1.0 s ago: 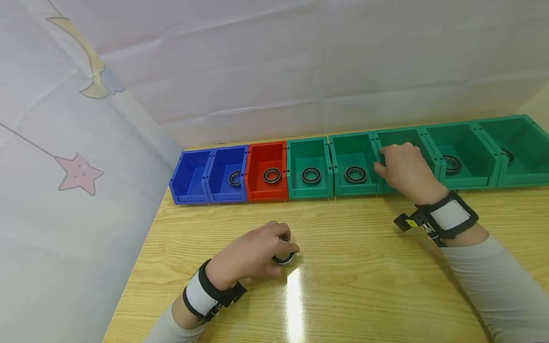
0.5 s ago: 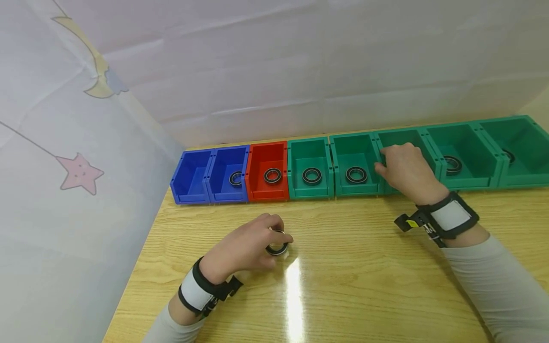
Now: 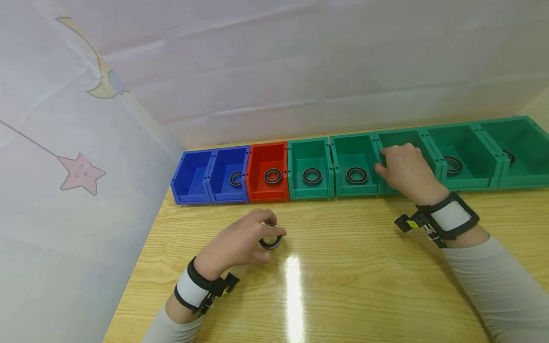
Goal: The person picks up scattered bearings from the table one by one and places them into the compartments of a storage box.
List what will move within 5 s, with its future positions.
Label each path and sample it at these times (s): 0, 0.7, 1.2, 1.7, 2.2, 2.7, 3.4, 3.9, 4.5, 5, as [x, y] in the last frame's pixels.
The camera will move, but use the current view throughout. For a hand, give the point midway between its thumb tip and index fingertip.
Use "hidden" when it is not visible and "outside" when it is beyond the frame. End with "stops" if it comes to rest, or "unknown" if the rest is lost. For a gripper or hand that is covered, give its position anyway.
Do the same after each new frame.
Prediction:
black and silver ball bearing: [270, 237] [250, 221] [231, 209] [220, 202] [205, 196] [193, 191] [186, 185] [186, 180] [194, 175] [193, 174]
left hand: [282, 245] [263, 226] [246, 213] [235, 205] [219, 198] [207, 191] [200, 185] [198, 178] [205, 173] [204, 173]

